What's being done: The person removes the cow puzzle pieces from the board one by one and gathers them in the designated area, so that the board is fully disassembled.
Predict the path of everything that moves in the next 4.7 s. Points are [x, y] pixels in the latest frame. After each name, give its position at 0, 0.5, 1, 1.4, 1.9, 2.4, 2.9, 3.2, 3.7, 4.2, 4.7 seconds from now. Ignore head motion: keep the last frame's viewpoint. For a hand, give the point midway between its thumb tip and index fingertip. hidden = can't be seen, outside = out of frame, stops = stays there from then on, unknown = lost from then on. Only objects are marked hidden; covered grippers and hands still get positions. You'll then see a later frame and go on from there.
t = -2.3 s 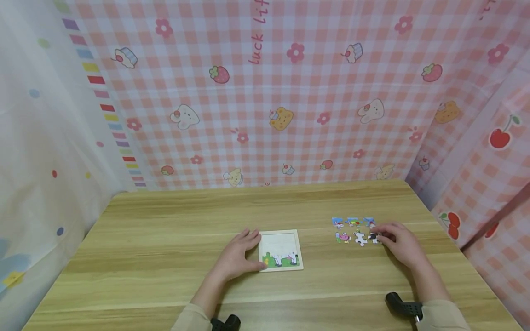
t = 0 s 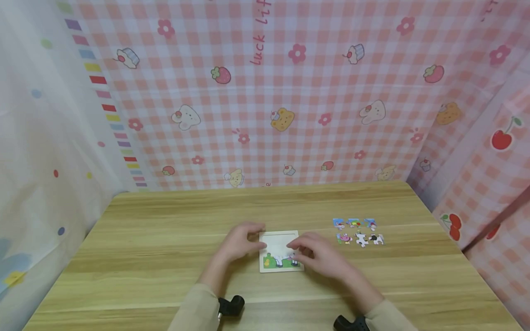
green puzzle piece with yellow figure: [269, 261] [269, 261] [269, 261] [268, 261] [269, 261] [269, 261] [269, 261] [269, 260] [268, 260] [269, 261] [281, 256]
right hand: [289, 248] [273, 252] [268, 255] [266, 257] [267, 258] [268, 258] [268, 257] [268, 257] [266, 252] [266, 249] [278, 245]

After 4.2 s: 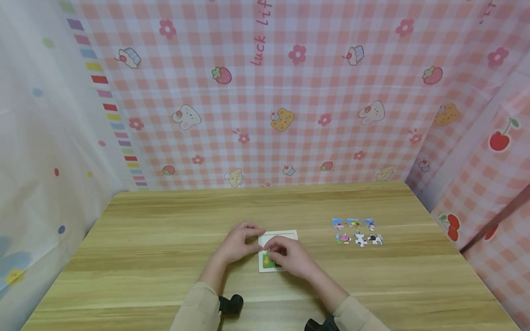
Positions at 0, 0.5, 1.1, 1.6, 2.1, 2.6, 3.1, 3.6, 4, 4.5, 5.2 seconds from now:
green puzzle piece with yellow figure: [268, 260] [280, 255] [311, 257] [337, 257] [349, 256] stops
right hand: [266, 248] [277, 244] [306, 246] [330, 246] [341, 245] [339, 244] [339, 246] [331, 245] [304, 249] [284, 252] [276, 256]

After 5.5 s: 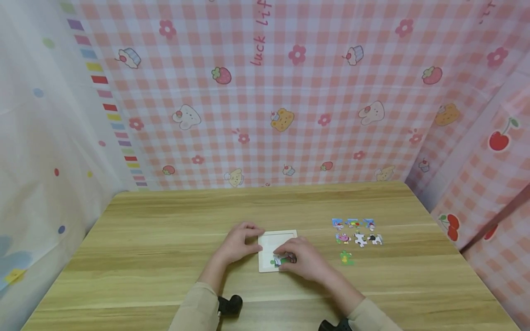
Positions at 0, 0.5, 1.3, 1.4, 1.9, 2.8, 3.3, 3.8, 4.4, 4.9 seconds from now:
puzzle piece with cow's front legs: [279, 261] [279, 262] [278, 261] [278, 260] [278, 260] [278, 260] [277, 260] [292, 254] [325, 254] [352, 255]
right hand: [274, 257] [275, 258] [274, 258] [274, 258] [275, 257] [275, 255] [275, 253] [288, 247] [320, 247] [343, 247]

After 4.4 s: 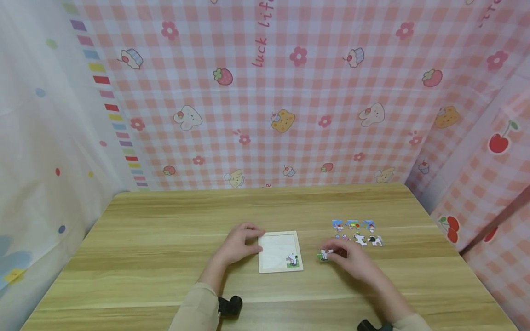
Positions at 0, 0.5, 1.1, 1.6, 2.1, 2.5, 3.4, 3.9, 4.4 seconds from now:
puzzle piece with cow's front legs: [325, 256] [352, 257] [367, 258] stops
right hand: [320, 248] [344, 248] [359, 250] [359, 251] [359, 252] [354, 248] [298, 257] [288, 256] [286, 257]

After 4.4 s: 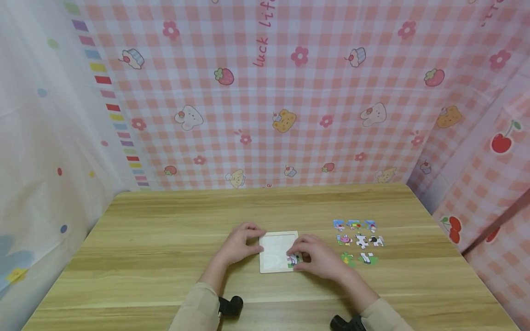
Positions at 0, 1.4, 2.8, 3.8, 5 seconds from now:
puzzle piece with cow's hind legs: [292, 261] [292, 260] [292, 260] [315, 256] [375, 254]
right hand: [287, 257] [288, 257] [289, 254] [311, 248] [367, 243]

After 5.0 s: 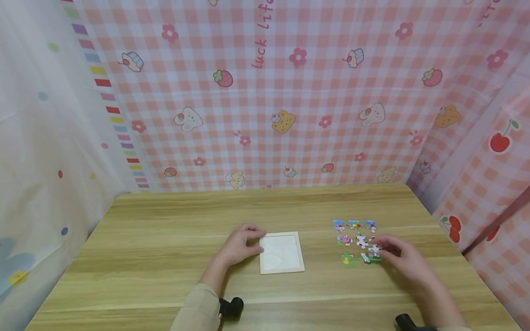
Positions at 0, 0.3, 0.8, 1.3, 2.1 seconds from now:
puzzle piece with cow's hind legs: [375, 254] [384, 256] [387, 257] [386, 256] hidden
right hand: [367, 243] [375, 245] stops

